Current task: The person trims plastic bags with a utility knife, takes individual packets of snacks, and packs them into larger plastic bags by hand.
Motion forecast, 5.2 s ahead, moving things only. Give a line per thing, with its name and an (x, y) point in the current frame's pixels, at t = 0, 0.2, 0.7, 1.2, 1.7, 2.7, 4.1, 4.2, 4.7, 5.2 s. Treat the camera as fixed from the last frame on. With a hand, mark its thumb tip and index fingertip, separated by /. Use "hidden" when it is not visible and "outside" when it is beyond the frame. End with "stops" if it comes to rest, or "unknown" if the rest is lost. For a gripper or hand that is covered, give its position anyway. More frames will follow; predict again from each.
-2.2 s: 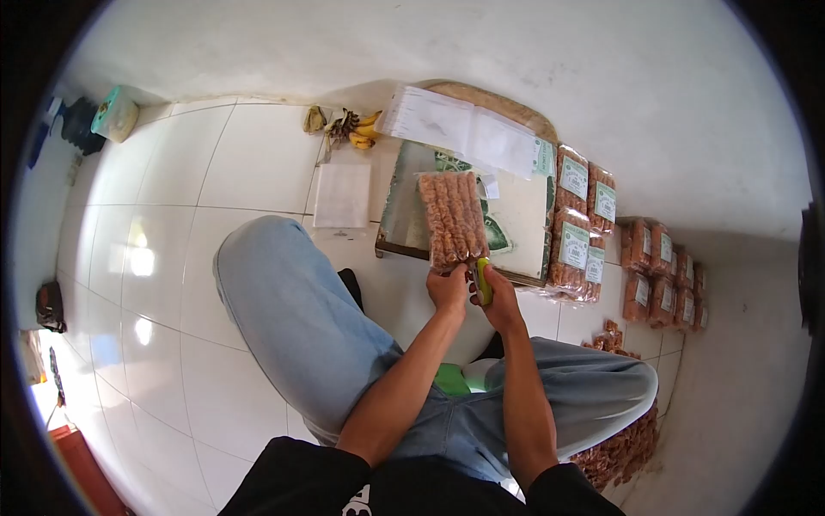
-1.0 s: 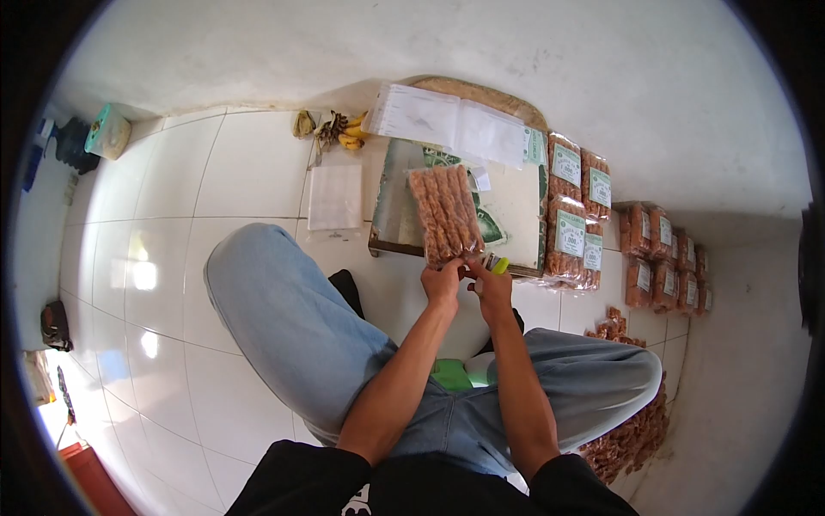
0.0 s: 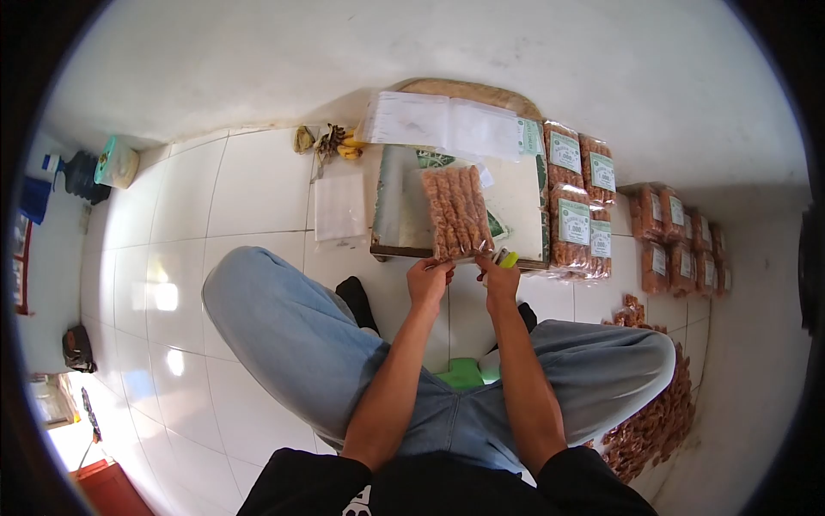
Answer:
large labelled bag of snacks: (458, 213) (459, 212) (462, 211) (466, 211) (466, 211) (460, 208) (468, 187) (483, 178) (619, 234) (608, 237)
lime green hand tool: (507, 259) (508, 258) (505, 258) (484, 286) (478, 278) (511, 237) hidden hidden (503, 233) (503, 233)
left hand: (451, 261)/(445, 260) (452, 261)/(447, 258) (448, 258)/(442, 257) (461, 260)/(455, 260) (459, 260)/(454, 259) (455, 257)/(444, 253) (440, 97)/(442, 123) (439, 89)/(447, 118) (449, 190)/(427, 158) unknown
right hand: (478, 257)/(487, 256) (479, 256)/(488, 255) (478, 258)/(486, 257) (488, 267)/(475, 275) (478, 260)/(467, 265) (505, 235)/(521, 224) (536, 242)/(526, 208) (549, 226)/(543, 203) (637, 265)/(634, 262) (613, 267)/(609, 268)

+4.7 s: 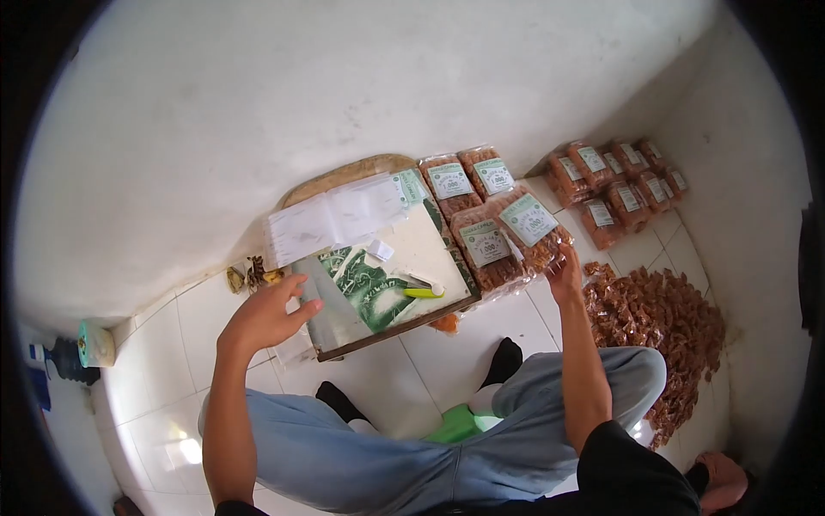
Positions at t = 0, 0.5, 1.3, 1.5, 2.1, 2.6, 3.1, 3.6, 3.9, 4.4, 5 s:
right hand: (563, 245)/(561, 243) (548, 256)/(546, 258) (559, 257)/(566, 260) (558, 257)/(560, 258) (541, 267)/(555, 259) (505, 234)/(510, 227) (383, 209)/(408, 193) (399, 192)/(411, 193) (393, 184)/(401, 183) (373, 153)/(370, 162) (371, 165)/(375, 163)

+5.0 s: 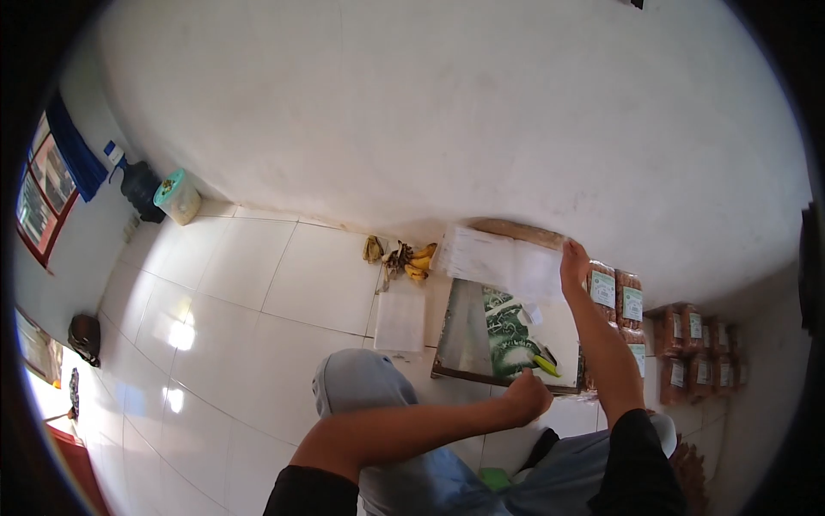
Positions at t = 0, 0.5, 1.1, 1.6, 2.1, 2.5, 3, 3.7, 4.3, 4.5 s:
empty clear plastic bag: (520, 267) (536, 224) (622, 291) (653, 322) (655, 312) (636, 316) (606, 326) (567, 314) (522, 338) (517, 339)
left hand: (531, 411)/(535, 400) (564, 327)/(546, 289) (514, 299)/(501, 270) (523, 282)/(503, 257) (531, 280)/(514, 252) (558, 280)/(538, 265) (558, 321)/(563, 352) (501, 268)/(498, 275) (489, 294)/(480, 304) (485, 283)/(468, 301)
right hand: (565, 244)/(567, 243) (597, 177)/(588, 182) (679, 281)/(671, 281) (696, 288)/(689, 289) (690, 286)/(679, 286) (679, 287)/(669, 289) (673, 294)/(670, 271) (641, 303)/(632, 289) (587, 334)/(591, 331) (567, 358)/(572, 354)

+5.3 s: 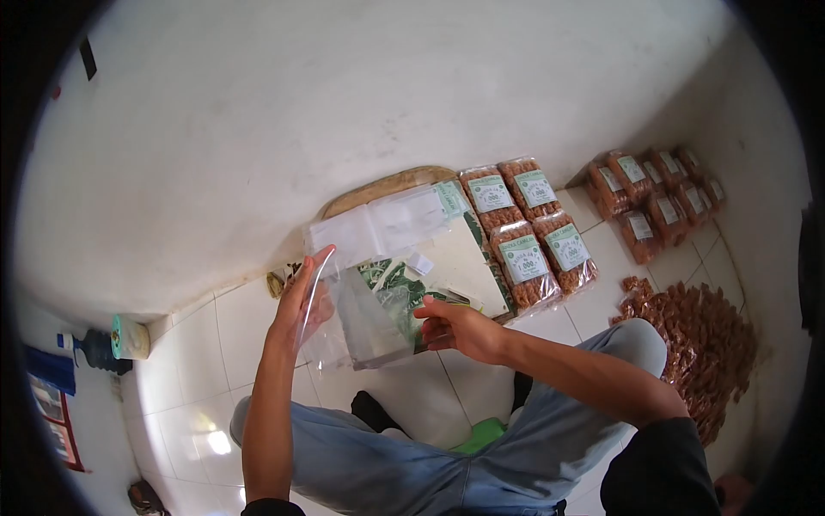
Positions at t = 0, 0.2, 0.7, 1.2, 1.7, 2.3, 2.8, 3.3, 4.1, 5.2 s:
empty clear plastic bag: (367, 316) (358, 317) (351, 297) (359, 268) (420, 279) (410, 291) (409, 300) (427, 279) (421, 293) (414, 307)
left hand: (305, 255)/(332, 251) (296, 254)/(331, 241) (269, 239)/(295, 207) (253, 234)/(291, 210) (414, 296)/(397, 262) (360, 255)/(370, 257) (397, 269)/(396, 261) (448, 311)/(453, 286) (355, 265)/(366, 266) (334, 282)/(341, 301)
right hand: (428, 300)/(414, 317) (417, 305)/(411, 323) (414, 266)/(405, 261) (443, 222)/(442, 221) (452, 213)/(452, 249) (426, 257)/(428, 246) (428, 273)/(406, 261) (421, 260)/(411, 253) (424, 253)/(393, 258) (465, 306)/(452, 281)

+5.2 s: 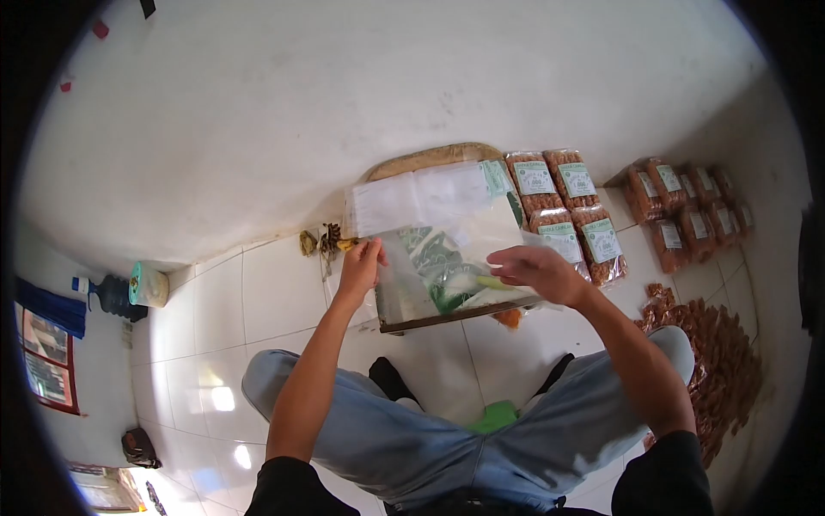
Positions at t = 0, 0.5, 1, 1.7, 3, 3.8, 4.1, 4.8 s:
left hand: (377, 238)/(381, 257) (370, 261)/(358, 267) (437, 241)/(416, 225) (445, 278)/(435, 264) (433, 281)/(424, 262) unknown
right hand: (507, 272)/(496, 249) (535, 286)/(534, 288) (595, 366)/(602, 362) (661, 303)/(681, 299) (622, 301)/(630, 294) (640, 314)/(650, 313) (620, 315)/(639, 305) (618, 320)/(632, 302)

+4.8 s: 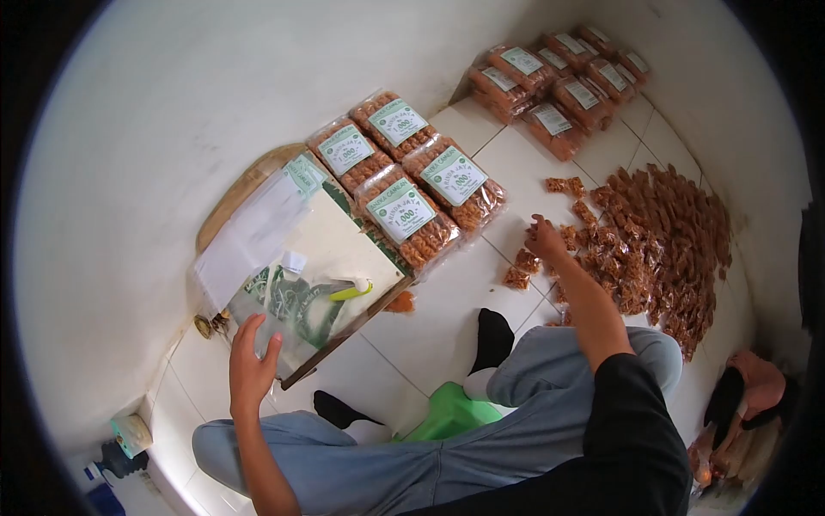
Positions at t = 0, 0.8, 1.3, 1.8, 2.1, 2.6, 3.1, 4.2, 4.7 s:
handful of small snack packets: (532, 254) (515, 276) (498, 276) (339, 363) (301, 374) (289, 405) (302, 391) (379, 251) (379, 260)
right hand: (528, 243)/(536, 214) (515, 281)/(507, 254) (491, 283)/(502, 270) (333, 403)/(334, 334) (310, 392)/(288, 337) (318, 430)/(266, 392) (313, 412)/(284, 370) (379, 249)/(404, 223) (377, 263)/(405, 234)

